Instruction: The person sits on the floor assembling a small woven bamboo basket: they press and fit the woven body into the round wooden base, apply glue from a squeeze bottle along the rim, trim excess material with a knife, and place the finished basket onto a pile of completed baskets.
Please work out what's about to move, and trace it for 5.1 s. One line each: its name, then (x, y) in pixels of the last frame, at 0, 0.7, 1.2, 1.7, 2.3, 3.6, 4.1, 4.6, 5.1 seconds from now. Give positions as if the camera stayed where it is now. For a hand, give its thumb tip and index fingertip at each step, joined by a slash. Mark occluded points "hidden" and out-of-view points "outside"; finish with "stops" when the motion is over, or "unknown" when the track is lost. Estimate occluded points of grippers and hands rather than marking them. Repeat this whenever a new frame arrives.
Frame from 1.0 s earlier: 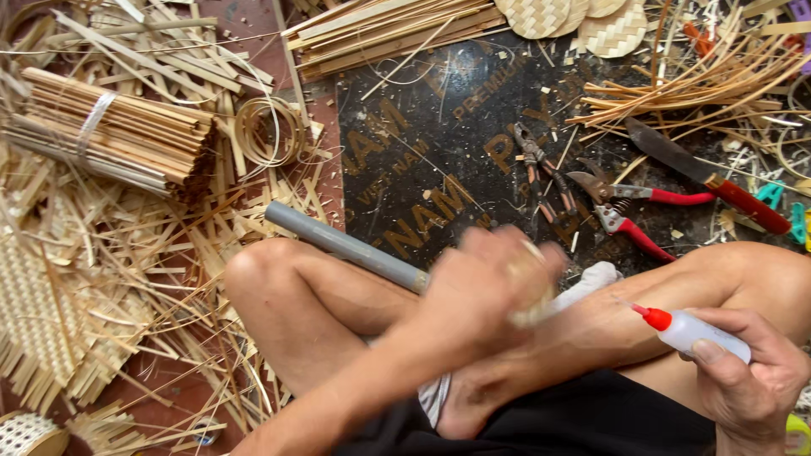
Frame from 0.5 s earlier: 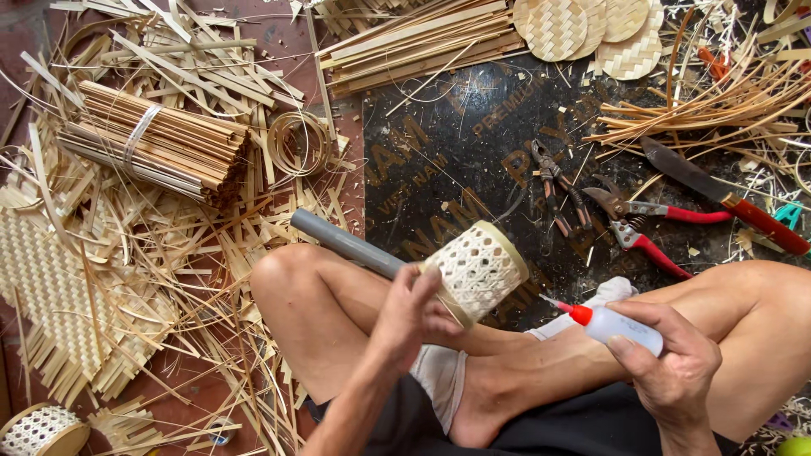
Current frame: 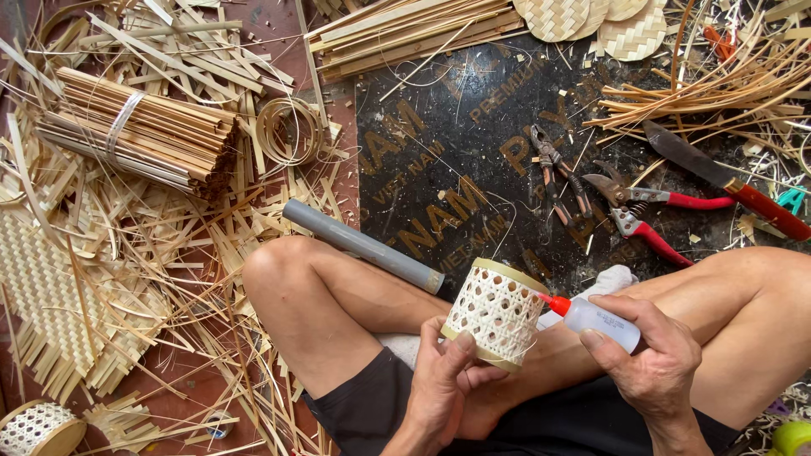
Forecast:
small woven bamboo basket: (495, 313) (487, 309) (381, 283) (453, 312) (479, 332) (477, 321) (497, 329) (487, 311) (480, 332)
glue squeeze bottle with red cap: (596, 322) (599, 322) (595, 257) (573, 324) (529, 323) (541, 397) (531, 385) (558, 358) (590, 383)
left hand: (465, 334)/(463, 318) (462, 329)/(468, 311) (343, 331)/(354, 251) (383, 320)/(454, 278) (421, 319)/(489, 298) (408, 279)/(481, 249) (434, 286)/(506, 273) (432, 279)/(500, 276) (418, 277)/(479, 252)
right hand: (586, 330)/(601, 300) (594, 326)/(604, 303) (606, 276)/(596, 248) (572, 342)/(588, 290) (524, 335)/(537, 293) (530, 410)/(548, 357) (523, 391)/(539, 347) (556, 367)/(566, 325) (595, 408)/(580, 356)

